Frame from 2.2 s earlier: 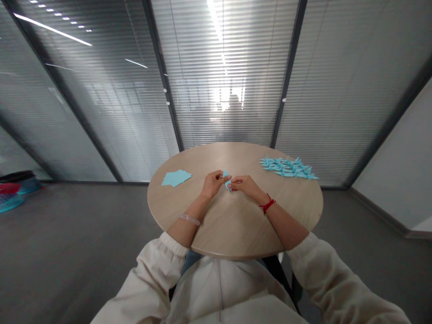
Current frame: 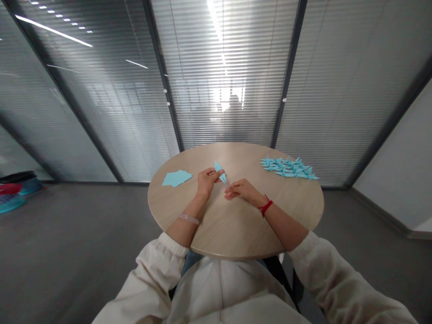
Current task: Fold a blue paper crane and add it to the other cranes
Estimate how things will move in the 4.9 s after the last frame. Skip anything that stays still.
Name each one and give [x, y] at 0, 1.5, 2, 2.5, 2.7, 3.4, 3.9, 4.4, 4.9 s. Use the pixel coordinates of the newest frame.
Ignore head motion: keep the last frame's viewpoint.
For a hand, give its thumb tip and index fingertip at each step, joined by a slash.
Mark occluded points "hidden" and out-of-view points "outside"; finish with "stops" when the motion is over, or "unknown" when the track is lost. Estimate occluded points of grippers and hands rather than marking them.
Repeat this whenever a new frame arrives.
blue origami paper: [220, 173] [230, 178] [229, 177] [231, 179] [233, 181] [229, 176] stops
left hand: [226, 171]/[222, 175] [235, 181]/[231, 184] [231, 181]/[231, 181] [234, 182]/[233, 185] [235, 184]/[234, 186] [230, 177]/[230, 179] stops
right hand: [226, 188]/[226, 192] [232, 177]/[233, 178] [231, 181]/[231, 183] [233, 179]/[232, 173] [233, 180]/[232, 169] [235, 178]/[226, 175] [234, 176]/[233, 166] [235, 175]/[234, 176] [237, 177]/[230, 176]

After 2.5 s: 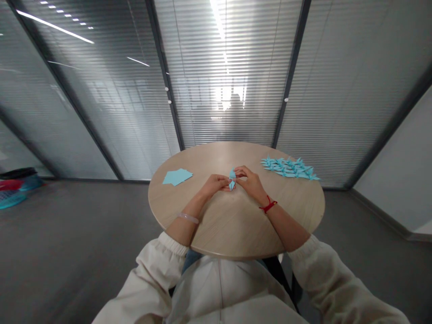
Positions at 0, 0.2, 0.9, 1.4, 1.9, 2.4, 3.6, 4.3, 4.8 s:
left hand: [235, 182]/[233, 185] [236, 184]/[234, 186] [230, 177]/[231, 179] [232, 176]/[231, 177] [233, 177]/[232, 178] [231, 176]/[231, 178] [234, 181]/[231, 168] [237, 184]/[230, 166] [233, 179]/[232, 173]
right hand: [233, 179]/[233, 173] [233, 179]/[233, 169] [235, 178]/[227, 174] [235, 175]/[234, 166] [236, 174]/[235, 176] [238, 177]/[231, 175] [237, 172]/[235, 167] [234, 176]/[237, 181] [235, 173]/[235, 177]

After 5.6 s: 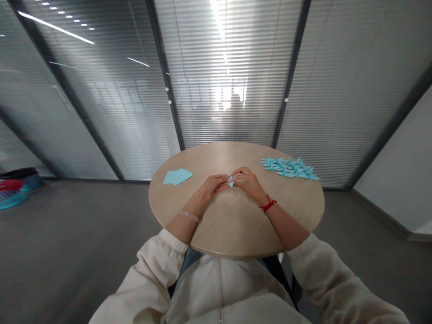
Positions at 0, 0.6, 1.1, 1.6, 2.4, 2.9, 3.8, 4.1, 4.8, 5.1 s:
left hand: [231, 179]/[231, 179] [235, 184]/[233, 183] [238, 184]/[236, 185] [233, 176]/[232, 180] [235, 179]/[233, 179] [233, 175]/[231, 177] [231, 171]/[231, 176] [231, 171]/[232, 176] [229, 171]/[232, 175] [226, 170]/[226, 173]
right hand: [231, 182]/[229, 181] [231, 187]/[237, 179] [232, 189]/[236, 181] [230, 185]/[234, 182] [229, 183]/[230, 190] [229, 181]/[227, 186] [230, 179]/[230, 187] [230, 179]/[231, 186] [230, 179]/[234, 186] [230, 180]/[233, 174]

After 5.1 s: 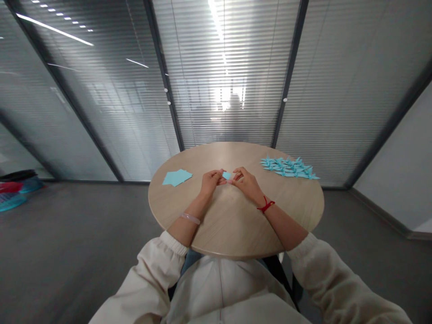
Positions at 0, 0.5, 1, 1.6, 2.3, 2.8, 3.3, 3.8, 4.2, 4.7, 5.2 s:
left hand: [225, 170]/[226, 174] [229, 173]/[229, 176] [228, 174]/[229, 174] [230, 174]/[229, 174] [232, 177]/[232, 176] [232, 177]/[231, 177] [233, 177]/[232, 177] [232, 177]/[232, 177] [233, 179]/[233, 175] stops
right hand: [230, 181]/[233, 174] [231, 181]/[231, 177] [231, 179]/[231, 174] [233, 175]/[233, 177] [236, 173]/[235, 176] [233, 175]/[233, 178] [235, 174]/[234, 178] [232, 177]/[233, 180] stops

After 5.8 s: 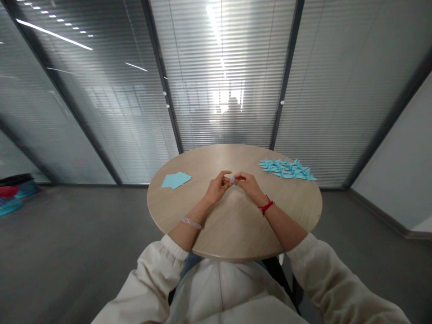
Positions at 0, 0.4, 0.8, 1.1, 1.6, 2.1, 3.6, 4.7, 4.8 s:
left hand: [233, 183]/[232, 174] [233, 185]/[231, 174] [231, 180]/[230, 173] stops

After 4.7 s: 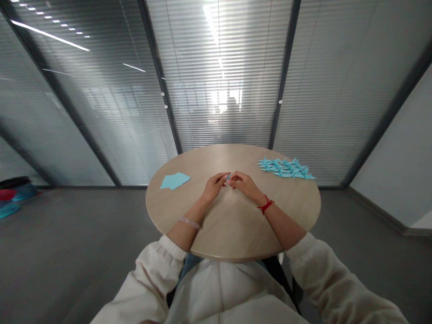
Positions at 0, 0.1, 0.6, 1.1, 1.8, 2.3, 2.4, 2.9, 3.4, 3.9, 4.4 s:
left hand: [229, 177]/[231, 176] [230, 177]/[232, 175] [229, 175]/[232, 179] [222, 170]/[224, 179] [226, 173]/[229, 180] [231, 176]/[233, 177] [230, 176]/[233, 178] stops

